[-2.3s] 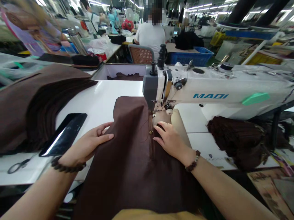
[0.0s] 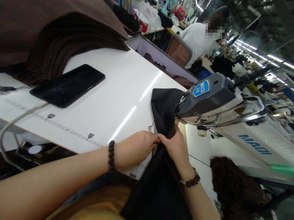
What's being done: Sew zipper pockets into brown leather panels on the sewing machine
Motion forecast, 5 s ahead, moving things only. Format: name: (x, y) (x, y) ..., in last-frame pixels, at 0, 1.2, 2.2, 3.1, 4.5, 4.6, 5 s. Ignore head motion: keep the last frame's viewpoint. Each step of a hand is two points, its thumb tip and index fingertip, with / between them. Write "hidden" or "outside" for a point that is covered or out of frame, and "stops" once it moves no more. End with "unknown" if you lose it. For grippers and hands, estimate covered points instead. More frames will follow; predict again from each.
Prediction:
brown leather panel with zipper: (162, 159) (163, 161) (163, 159) (158, 156) (152, 155) stops
left hand: (154, 142)/(157, 146) (152, 133)/(153, 139) (149, 131)/(149, 136) (147, 127)/(145, 131) (154, 149)/(164, 133) (154, 149)/(164, 133) (156, 148)/(164, 133)
right hand: (160, 134)/(166, 122) (161, 133)/(167, 122) (163, 131)/(169, 120) (164, 135)/(155, 129) (173, 147)/(172, 136) (174, 147)/(172, 137) (174, 148)/(169, 146)

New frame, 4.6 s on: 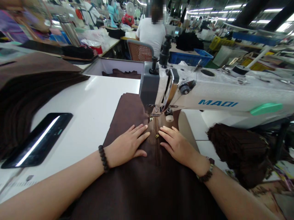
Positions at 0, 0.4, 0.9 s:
right hand: (162, 142)/(157, 134) (161, 143)/(158, 144) (179, 121)/(177, 122)

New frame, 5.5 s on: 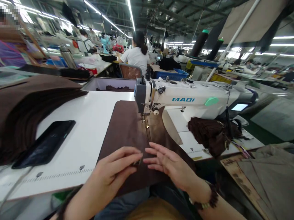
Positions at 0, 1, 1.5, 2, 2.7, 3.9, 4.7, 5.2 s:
metal bobbin case: (138, 161) hidden hidden (134, 153) (160, 149) (154, 144) (155, 145) hidden
full metal bobbin: hidden hidden (188, 81) (154, 152) (162, 149) hidden hidden hidden
right hand: (159, 152)/(150, 145) (196, 100)/(191, 100) (189, 74)/(191, 78) (160, 149)/(154, 143) (167, 153)/(161, 147) (168, 152)/(162, 155) (169, 153)/(165, 156) (204, 76)/(200, 80)

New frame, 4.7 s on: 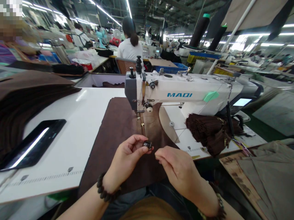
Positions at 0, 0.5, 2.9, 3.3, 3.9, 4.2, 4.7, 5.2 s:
metal bobbin case: (147, 145) hidden hidden (138, 120) (139, 122) (141, 122) (141, 125) (142, 128)
empty metal bobbin: (171, 124) (171, 124) (170, 121) (198, 76) (188, 68) (187, 69) (185, 69) (181, 73)
right hand: (162, 154)/(157, 158) (203, 67)/(199, 71) (171, 124)/(167, 121) (198, 83)/(195, 73) (193, 72)/(185, 66) (197, 74)/(183, 67) (196, 75)/(182, 66) (203, 77)/(198, 61)

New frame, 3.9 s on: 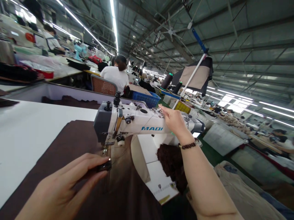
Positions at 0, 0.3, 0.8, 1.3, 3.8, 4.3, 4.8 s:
metal bobbin case: (105, 166) (109, 166) (109, 174) (109, 181) (131, 176) (133, 170) (114, 181)
thread snips on coiled cord: hidden hidden hidden hidden (205, 130) (165, 117) (168, 123)
left hand: (103, 174)/(105, 161) (107, 174)/(110, 160) (107, 180)/(112, 170) (110, 186)/(115, 175) (123, 185)/(128, 169) (128, 182)/(132, 167) (114, 186)/(120, 175)
right hand: (164, 112)/(158, 106) (167, 114)/(156, 106) (166, 114)/(156, 105) (171, 117)/(167, 104) (203, 137)/(204, 124) (164, 122)/(163, 118) (166, 128)/(163, 125)

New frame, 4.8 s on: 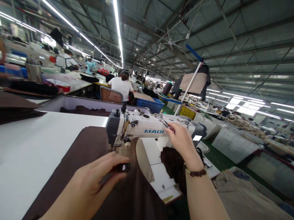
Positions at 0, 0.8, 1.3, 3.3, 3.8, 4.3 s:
metal bobbin case: (124, 167) (120, 178) (118, 196) hidden hidden outside
thread snips on coiled cord: (166, 125) (129, 206) (135, 200) (212, 159) hidden hidden
left hand: (124, 171)/(128, 164) (117, 181)/(120, 176) (108, 201)/(117, 200) unknown
right hand: (166, 130)/(164, 127) outside/(113, 215) (132, 218)/(131, 201) (208, 156)/(211, 153) outside outside

